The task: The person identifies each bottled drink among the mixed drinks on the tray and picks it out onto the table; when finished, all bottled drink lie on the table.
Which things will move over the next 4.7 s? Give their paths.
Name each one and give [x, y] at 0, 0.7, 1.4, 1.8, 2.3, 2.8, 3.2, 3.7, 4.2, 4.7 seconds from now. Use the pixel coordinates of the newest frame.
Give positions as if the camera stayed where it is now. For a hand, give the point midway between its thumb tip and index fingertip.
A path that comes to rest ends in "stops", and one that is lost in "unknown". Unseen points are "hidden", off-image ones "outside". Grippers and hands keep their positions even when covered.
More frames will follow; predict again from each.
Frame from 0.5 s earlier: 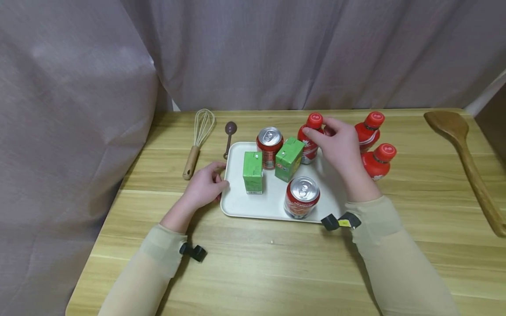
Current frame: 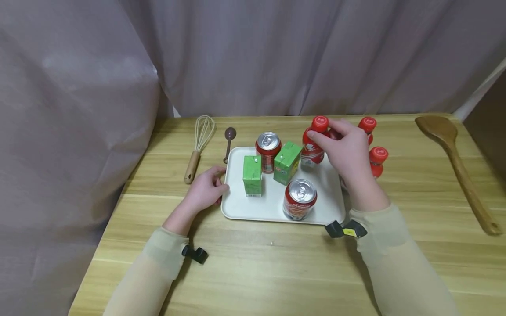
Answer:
red drink bottle: [314, 144] [327, 161] [364, 195] [375, 201] [371, 205] stops
right hand: [323, 124] [339, 146] [380, 184] [392, 191] [387, 193] [384, 195] [384, 198] [385, 199] stops

